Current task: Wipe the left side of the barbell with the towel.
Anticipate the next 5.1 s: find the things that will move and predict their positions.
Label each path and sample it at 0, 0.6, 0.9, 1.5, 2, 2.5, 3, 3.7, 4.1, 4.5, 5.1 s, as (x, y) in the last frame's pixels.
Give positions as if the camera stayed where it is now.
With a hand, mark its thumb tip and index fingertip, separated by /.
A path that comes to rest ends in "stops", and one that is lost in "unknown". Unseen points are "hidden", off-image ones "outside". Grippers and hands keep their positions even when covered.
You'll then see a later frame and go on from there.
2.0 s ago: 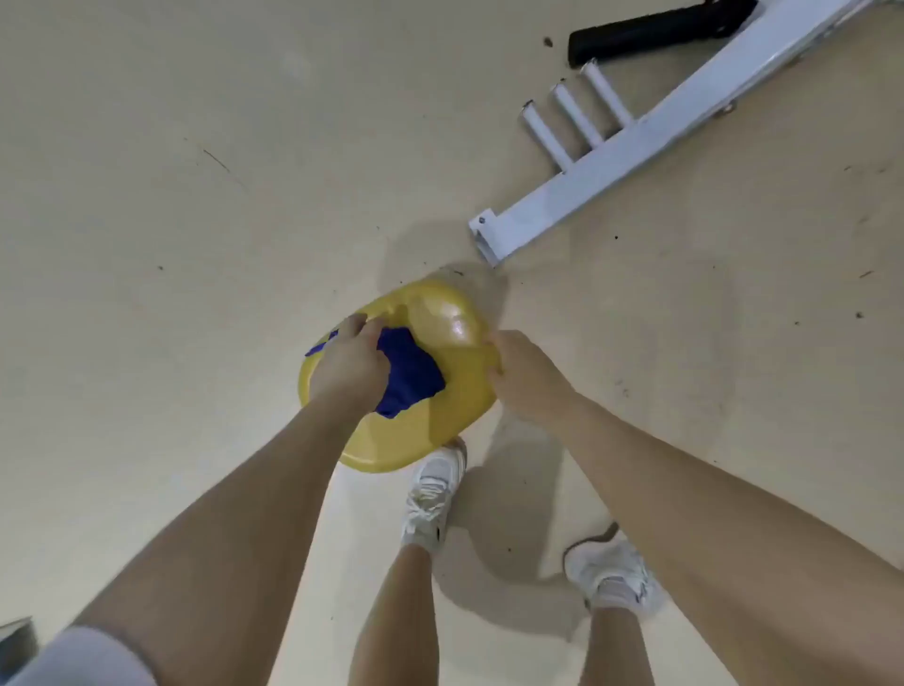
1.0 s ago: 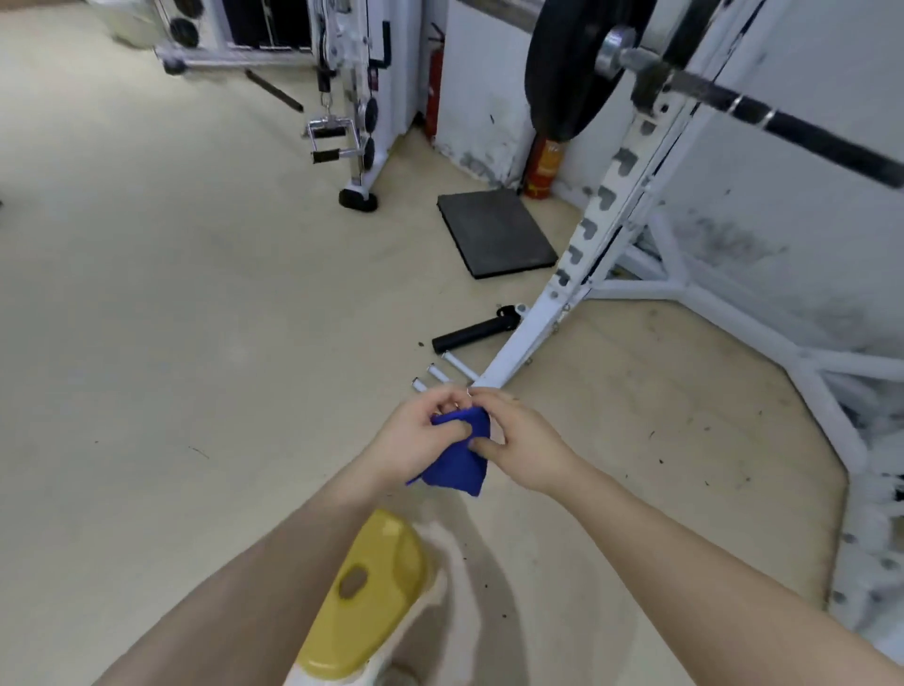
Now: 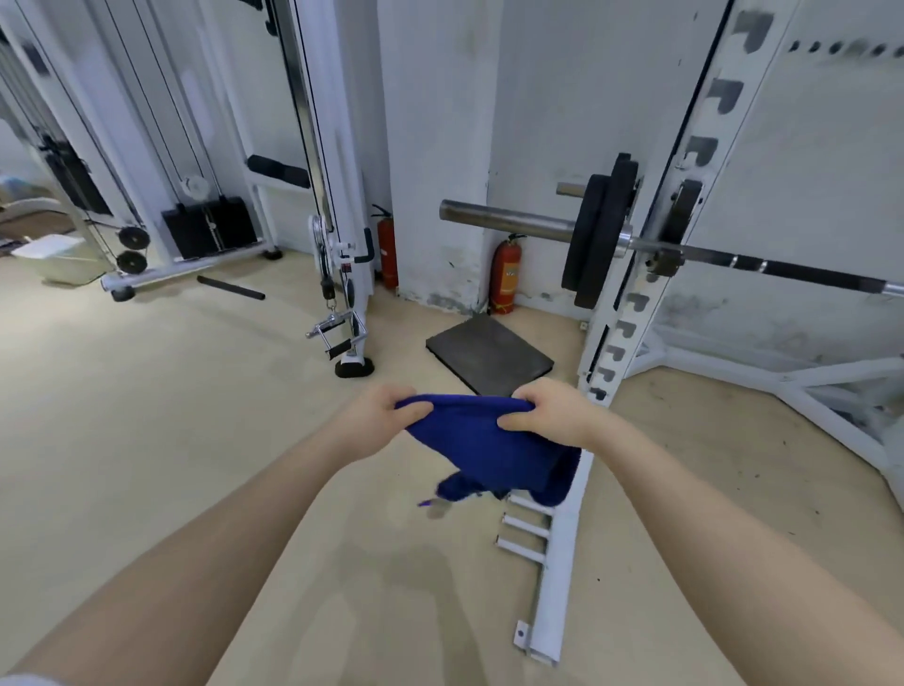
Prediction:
blue towel: (494, 446) (476, 240) (467, 213) (466, 192) (455, 225) (456, 221) (454, 223) (473, 217) (470, 221) (486, 228) (527, 240)
left hand: (426, 401)/(411, 425) (436, 232)/(443, 233) (428, 206)/(440, 201) (447, 214)/(454, 203) (447, 214)/(451, 205) (446, 215)/(451, 207) (445, 211)/(452, 206) (456, 215)/(467, 198) (462, 223)/(466, 202) (468, 218)/(463, 204) (485, 219)/(487, 206)
right hand: (497, 418)/(511, 433) (504, 209)/(500, 211) (478, 180)/(482, 185) (473, 177)/(484, 172) (467, 196)/(473, 211) (469, 195)/(473, 206) (462, 196)/(470, 207) (465, 211)/(474, 212) (470, 204)/(477, 210) (506, 201)/(507, 213) (548, 208)/(552, 221)

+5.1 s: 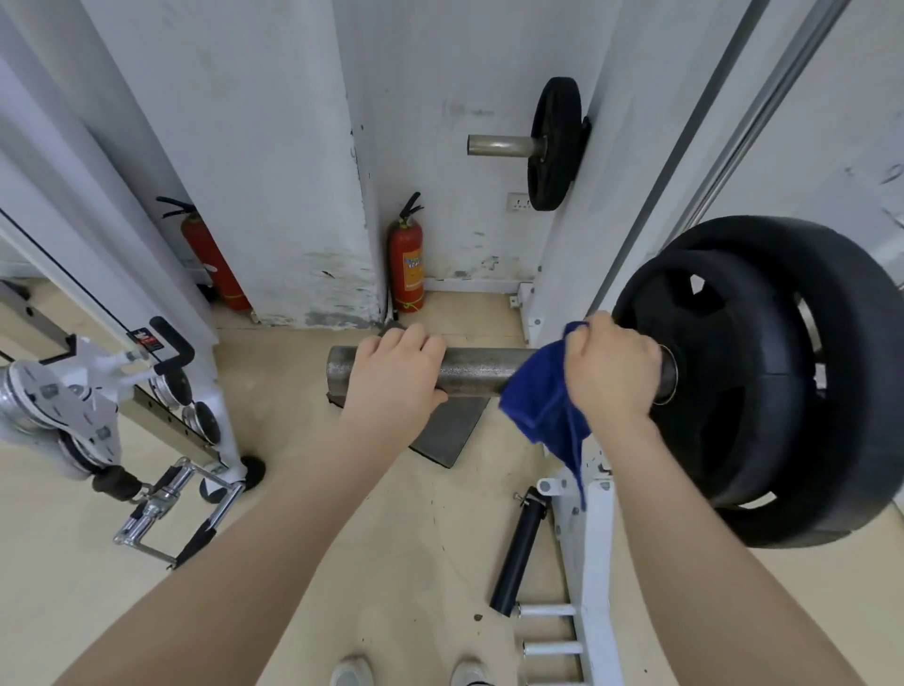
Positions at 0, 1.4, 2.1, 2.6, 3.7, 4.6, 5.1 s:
blue towel: (548, 397) (366, 402) (411, 405) (439, 400) (533, 387) (486, 423) (451, 428)
left hand: (448, 381)/(442, 339) (348, 389)/(351, 334) (339, 386)/(337, 337) (339, 387)/(345, 337) (464, 384)/(466, 340) (458, 385)/(463, 341) (464, 379)/(467, 334)
right hand: (585, 325)/(590, 342) (370, 347)/(379, 351) (449, 322)/(459, 326) (485, 327)/(490, 335) (558, 369)/(549, 358) (576, 405)/(545, 386) (509, 392)/(480, 368)

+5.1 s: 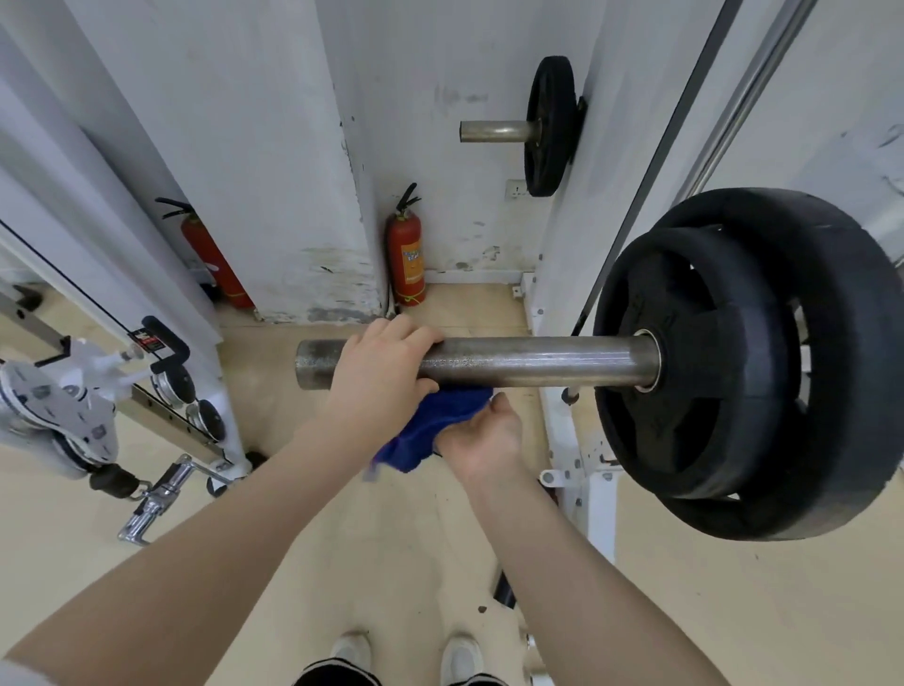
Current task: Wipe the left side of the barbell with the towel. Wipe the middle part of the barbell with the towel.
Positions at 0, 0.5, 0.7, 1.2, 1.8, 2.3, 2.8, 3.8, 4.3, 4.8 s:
blue towel: (429, 421) (357, 418) (395, 428) (347, 441) (353, 388) (406, 370) (533, 348) (829, 619) (903, 317) (787, 386)
left hand: (438, 371)/(441, 324) (329, 340)/(346, 320) (304, 350)/(310, 325) (311, 346)/(316, 341) (310, 343)/(320, 329) (309, 341)/(328, 330) (363, 370)/(366, 334) (806, 450)/(828, 378) (877, 466)/(869, 333) outside/(872, 268)
right hand: (488, 384)/(459, 359) (413, 378)/(389, 355) (463, 384)/(469, 366) (394, 387)/(388, 368) (358, 366)/(375, 329) (361, 351)/(387, 341) (500, 354)/(498, 349) (850, 539)/(831, 550) (816, 375)/(809, 314) (756, 352)/(743, 310)

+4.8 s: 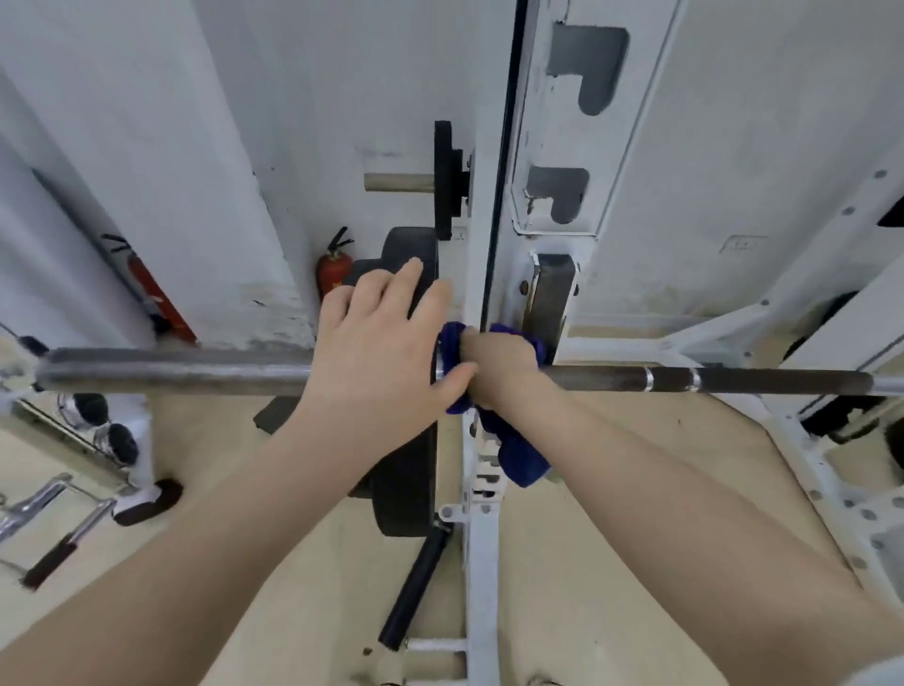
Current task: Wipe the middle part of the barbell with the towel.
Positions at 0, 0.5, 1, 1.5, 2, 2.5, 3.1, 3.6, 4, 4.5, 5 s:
blue towel: (506, 403) (506, 396) (562, 372) (607, 380) (658, 395) (682, 387) (750, 405) (710, 403) (773, 407) (798, 410) (826, 403)
left hand: (467, 360)/(434, 288) (488, 325)/(455, 284) (502, 388)/(506, 350) (493, 388)/(506, 348) (535, 370)/(525, 352) (622, 388)/(615, 362) (615, 375)/(610, 362) (613, 374)/(607, 361) (612, 375)/(609, 361) (699, 391)/(684, 348) (683, 386)/(679, 371)
right hand: (473, 370)/(475, 334) (506, 365)/(494, 348) (564, 385)/(578, 393) (627, 380)/(634, 384) (672, 388)/(661, 370) (692, 410)/(696, 376) (675, 384)/(658, 359) (634, 419)/(632, 377) (688, 404)/(685, 378) (692, 415)/(700, 386) (733, 384)/(719, 372)

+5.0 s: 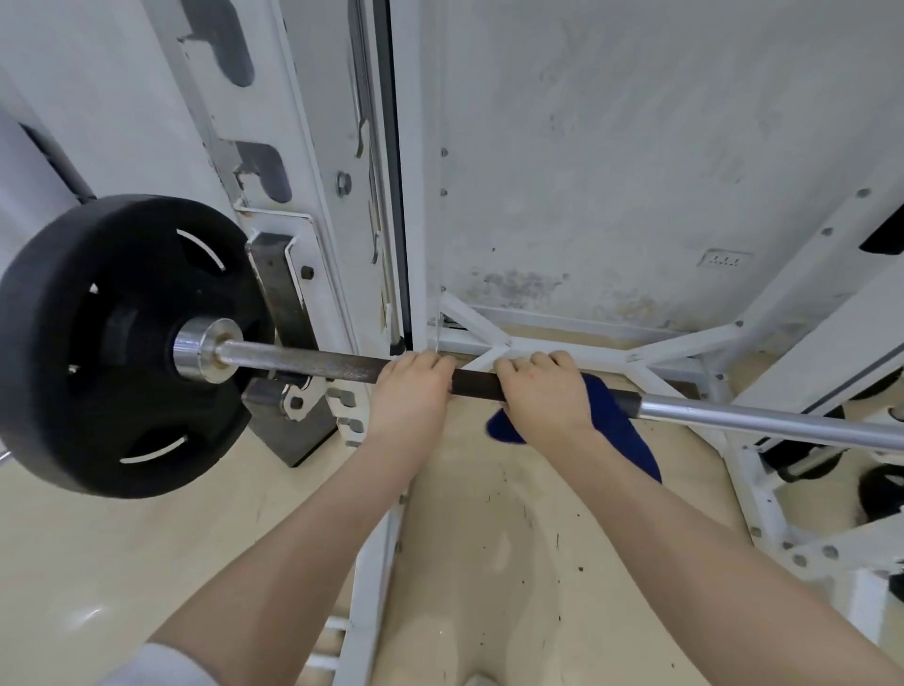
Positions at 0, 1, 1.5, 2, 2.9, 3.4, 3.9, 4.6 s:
blue towel: (596, 419) (529, 409) (489, 330) (455, 371) (740, 432) (701, 429) (645, 430) (627, 429)
left hand: (439, 383)/(447, 369) (444, 377)/(449, 359) (418, 372)/(412, 344) (415, 371)/(418, 350) (554, 392)/(557, 356) (593, 391)/(582, 374) (602, 388)/(596, 365) (605, 391)/(604, 376)
right hand: (510, 389)/(502, 376) (541, 372)/(547, 364) (467, 342)/(466, 331) (444, 365)/(471, 357) (661, 370)/(677, 389) (633, 397)/(631, 378) (680, 367)/(682, 383) (654, 445)/(663, 396)

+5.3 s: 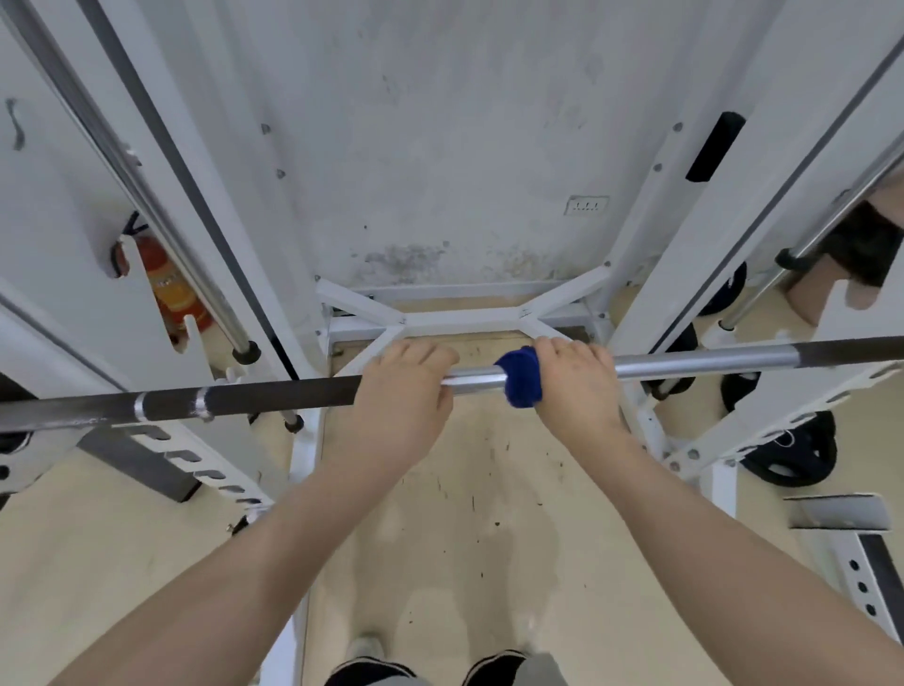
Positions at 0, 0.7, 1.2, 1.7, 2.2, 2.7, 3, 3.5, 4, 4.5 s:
blue towel: (524, 376) (569, 384) (566, 403) (576, 387) (599, 393) (706, 374) (703, 381) (777, 380) (756, 386) (752, 383)
left hand: (447, 377)/(455, 348) (546, 412)/(547, 382) (534, 396)/(543, 378) (539, 368)/(548, 351) (535, 370)/(543, 350) (632, 392)/(624, 344) (681, 377)/(690, 318) (723, 367)/(732, 334) (709, 402)/(726, 376) (716, 365)/(720, 343)
right hand: (542, 389)/(539, 365) (601, 383)/(604, 358) (576, 407)/(593, 357) (616, 383)/(610, 359) (640, 378)/(642, 349) (756, 369)/(741, 333) (739, 389)/(727, 338) (793, 392)/(774, 318) (767, 368)/(770, 345) (761, 368)/(769, 336)

